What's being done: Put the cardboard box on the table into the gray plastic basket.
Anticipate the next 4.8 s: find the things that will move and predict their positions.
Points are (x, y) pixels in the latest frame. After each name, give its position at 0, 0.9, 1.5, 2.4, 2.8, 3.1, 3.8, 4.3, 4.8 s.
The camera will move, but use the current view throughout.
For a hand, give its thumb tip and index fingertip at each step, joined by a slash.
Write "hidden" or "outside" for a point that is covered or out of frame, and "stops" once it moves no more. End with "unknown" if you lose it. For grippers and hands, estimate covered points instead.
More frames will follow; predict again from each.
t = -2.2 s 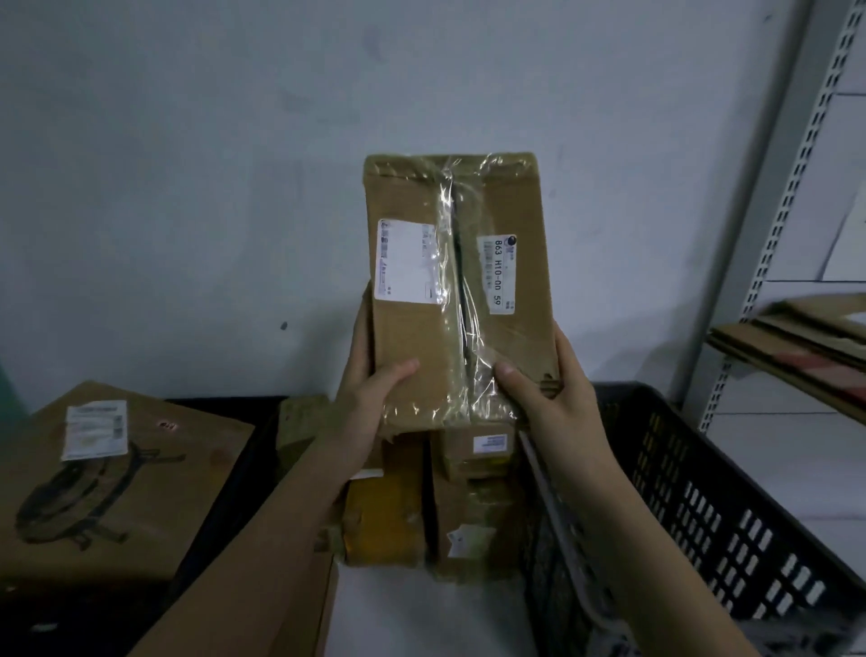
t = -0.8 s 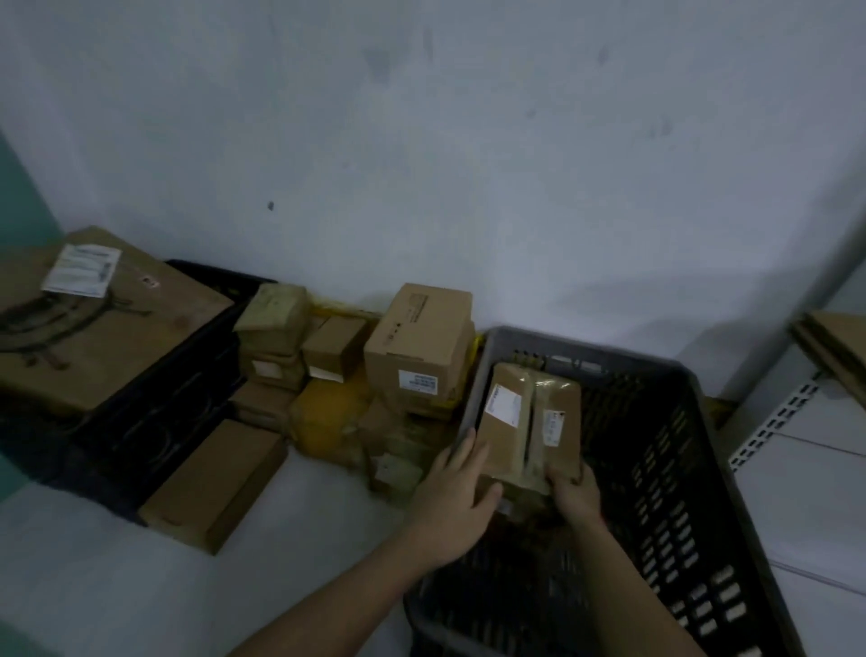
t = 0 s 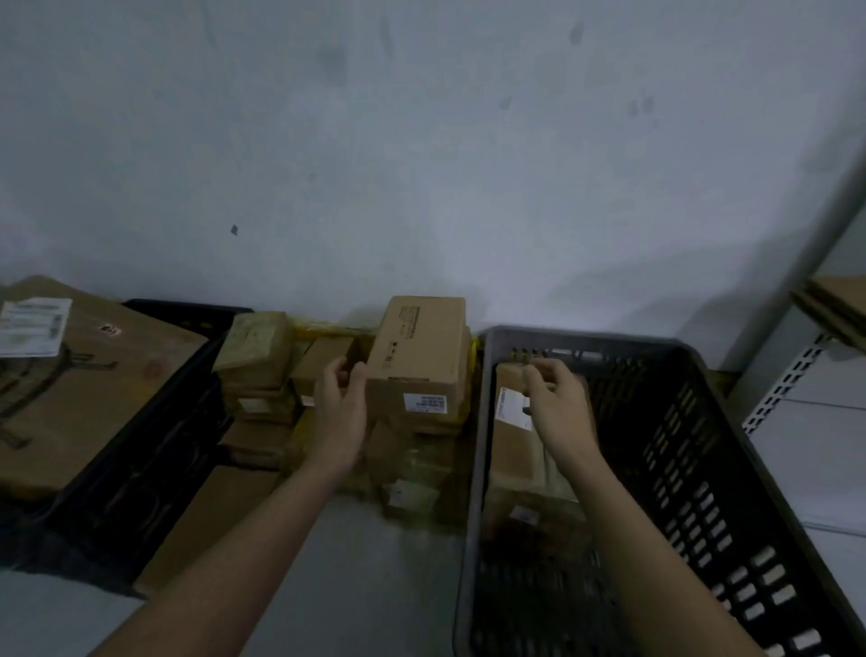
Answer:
long clear-taped box with two labels: (528, 461) (528, 461) (528, 461) (528, 461) (528, 461) (528, 461) (528, 461) (545, 446) (548, 444)
flat printed box with shipping label: (418, 356) (382, 326) (319, 295) (247, 292) (311, 302) (359, 327) (643, 402) (652, 422) (623, 454)
left hand: (357, 361)/(346, 355) (333, 352)/(338, 343) (318, 334)/(321, 300) (206, 306)/(249, 305) (263, 310)/(291, 290) (340, 337)/(329, 319) (577, 440)/(581, 423) (540, 495)/(564, 460) (549, 500)/(567, 460)
right hand: (528, 364)/(524, 361) (413, 352)/(431, 344) (348, 336)/(405, 316) (293, 331)/(313, 321) (363, 343)/(376, 335) (360, 381)/(446, 332) (609, 452)/(658, 424) (616, 447)/(656, 434) (591, 476)/(619, 471)

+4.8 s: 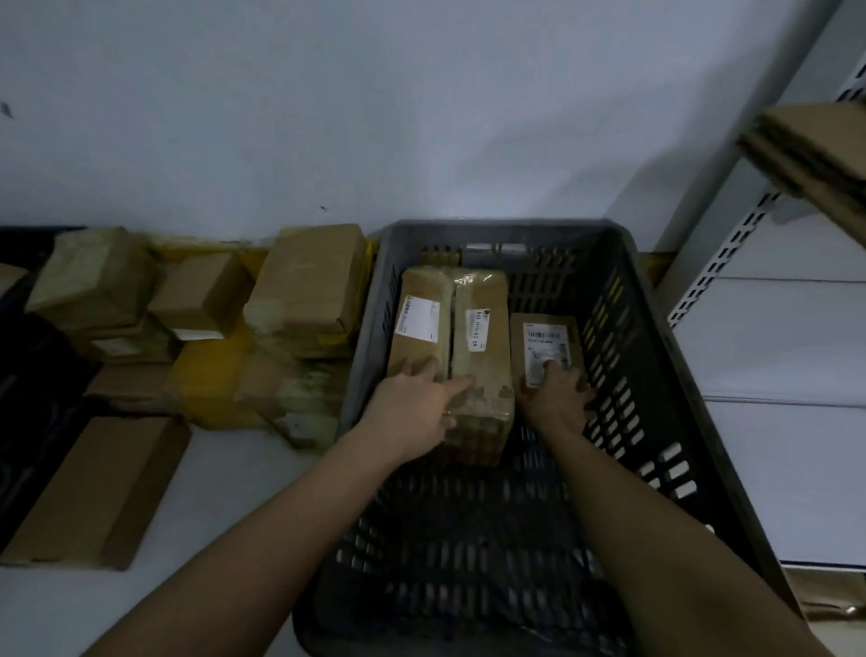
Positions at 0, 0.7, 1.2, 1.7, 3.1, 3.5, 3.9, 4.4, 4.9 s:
long clear-taped box with two labels: (453, 355) (449, 359) (399, 380) stops
flat printed box with shipping label: (547, 355) (543, 354) (548, 373) stops
medium taped box with large shipping label: (309, 289) (309, 289) (309, 289) (305, 285) (219, 275) (221, 269) (188, 265) (229, 275) (360, 283)
left hand: (454, 416)/(477, 371) (457, 418)/(476, 360) (309, 303)/(305, 266) (258, 300)/(250, 292) (100, 345)/(153, 287) (107, 327)/(150, 287) (96, 325)/(151, 282) (138, 320)/(172, 282) (305, 328)/(308, 288)
right hand: (512, 382)/(544, 372) (529, 354)/(549, 344) (440, 287)/(435, 283) (303, 304)/(317, 290) (139, 351)/(264, 294) (273, 346)/(271, 314) (237, 325)/(271, 302) (315, 316)/(327, 286) (288, 376)/(389, 287)

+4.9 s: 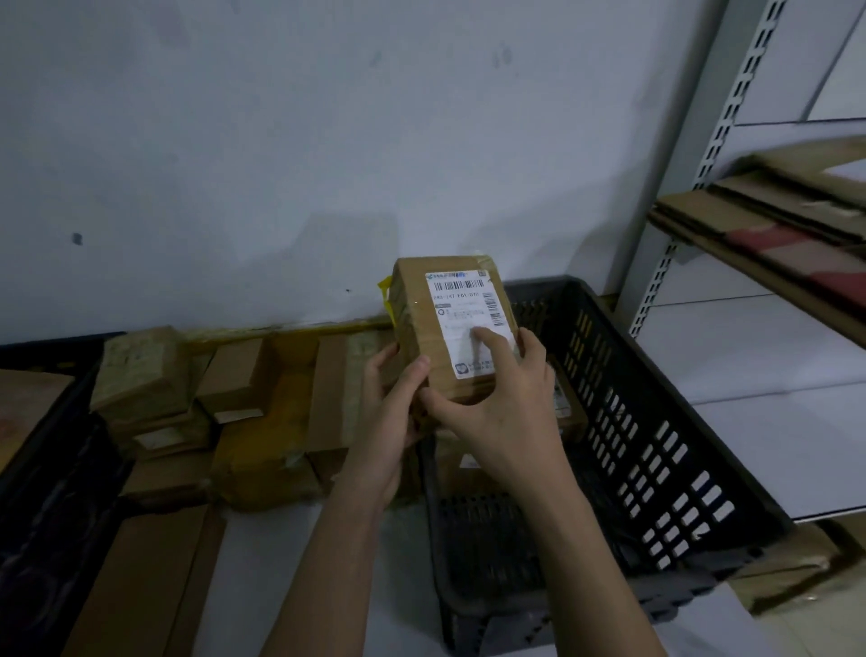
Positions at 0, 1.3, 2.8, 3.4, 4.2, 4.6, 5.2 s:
medium taped box with large shipping label: (456, 325) (556, 371) stops
large box with yellowish tape strip: (349, 413) (349, 413) (366, 405) (354, 425) (305, 574) (293, 561) (215, 480)
left hand: (430, 357)/(405, 338) (498, 446)/(511, 412) (334, 430)/(335, 435) (312, 503)/(313, 484) outside/(160, 652) outside outside
right hand: (423, 392)/(473, 325) (532, 397)/(557, 372) (353, 443)/(376, 418) (355, 471)/(399, 433) outside/(383, 567) outside/(404, 622) outside/(343, 584)

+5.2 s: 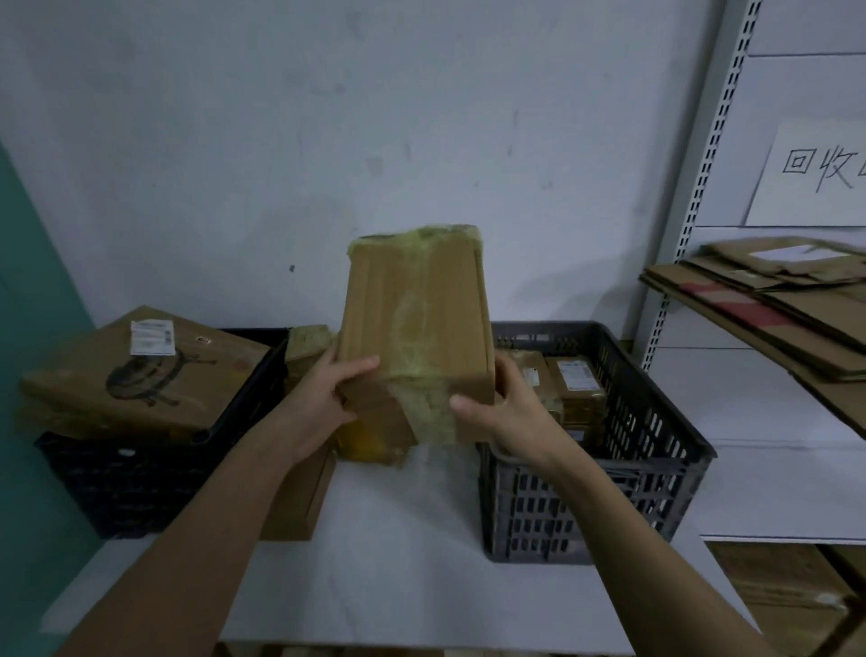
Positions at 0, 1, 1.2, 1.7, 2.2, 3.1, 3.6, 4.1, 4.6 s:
large box with yellowish tape strip: (417, 332) (445, 332) (452, 354) (497, 324) (563, 311) (568, 430) stops
left hand: (389, 363)/(370, 332) (423, 389)/(390, 337) (401, 338)/(336, 278) (406, 301)/(392, 300) (477, 325)/(462, 324) (505, 408)/(494, 386) (505, 438)/(488, 387) (515, 418)/(488, 390) (394, 386)/(385, 390)
right hand: (446, 398)/(471, 347) (493, 382)/(490, 356) (523, 378)/(517, 351) (577, 340)/(625, 310) (636, 313)/(649, 319) (612, 429)/(623, 427) (556, 444)/(578, 417) (561, 431)/(569, 411) (455, 388)/(459, 398)

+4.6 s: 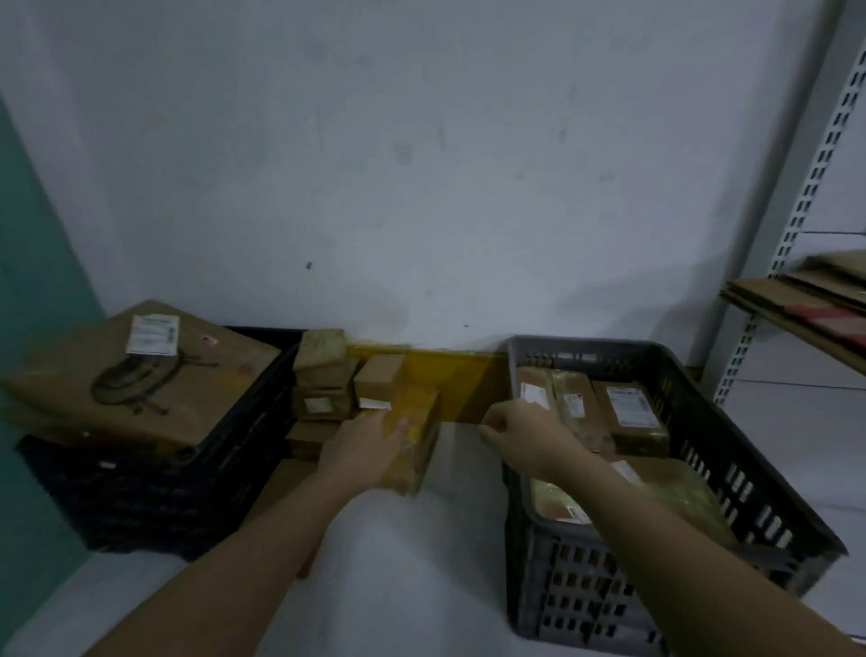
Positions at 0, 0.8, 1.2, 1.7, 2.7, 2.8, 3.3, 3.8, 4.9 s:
small box wrapped in yellowish tape: (321, 358) (320, 347) (324, 351) (366, 337) (483, 335) (501, 335) (590, 363) (617, 374) (632, 380)
left hand: (405, 416)/(395, 418) (337, 349)/(303, 331) (347, 353)/(309, 333) (341, 321)/(360, 331) (488, 340)/(467, 346) (501, 336)/(494, 344) (547, 392)/(521, 362) (528, 403)/(512, 364) (491, 395)/(475, 394)
right hand: (479, 426)/(484, 438) (345, 364)/(357, 359) (367, 360)/(378, 355) (396, 309)/(396, 323) (483, 338)/(505, 301) (488, 355)/(517, 307) (574, 369)/(608, 342) (606, 368)/(634, 350) (531, 361)/(533, 353)

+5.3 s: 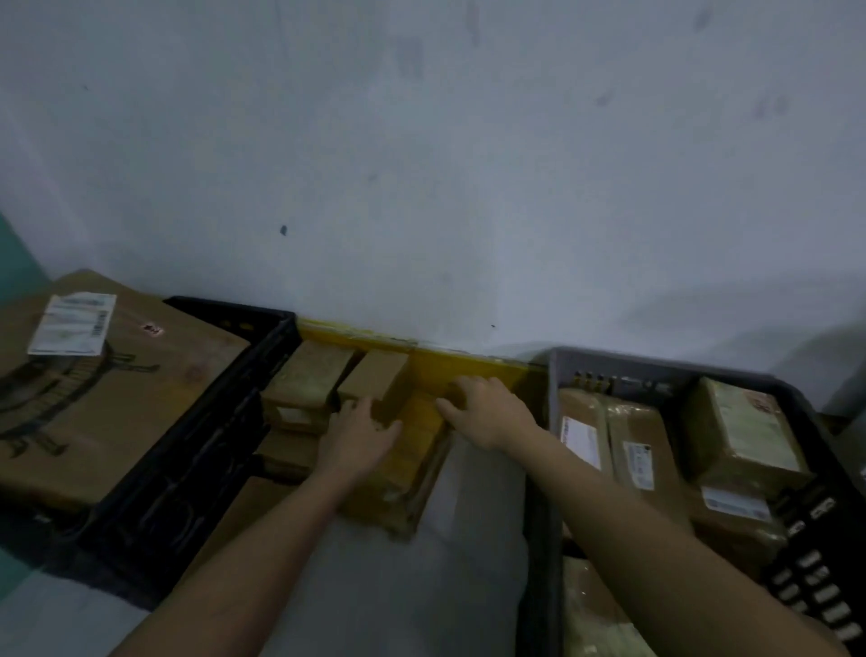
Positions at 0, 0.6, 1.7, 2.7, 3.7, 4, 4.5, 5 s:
small brown box with handwritten label: (375, 383) (376, 378) (479, 422) (780, 532) (746, 533) (758, 505) (749, 564) hidden
left hand: (401, 417)/(374, 395) (392, 398)/(365, 367) (445, 410)/(440, 408) (582, 524)/(552, 450) (580, 521)/(553, 449) (577, 520)/(551, 450) (569, 521)/(551, 451) (574, 516)/(552, 449)
right hand: (436, 398)/(449, 379) (404, 401)/(416, 399) (488, 409)/(509, 376) (733, 553)/(820, 493) (717, 549)/(769, 503) (745, 542)/(804, 465) (805, 622)/(732, 517) (712, 564)/(710, 600)

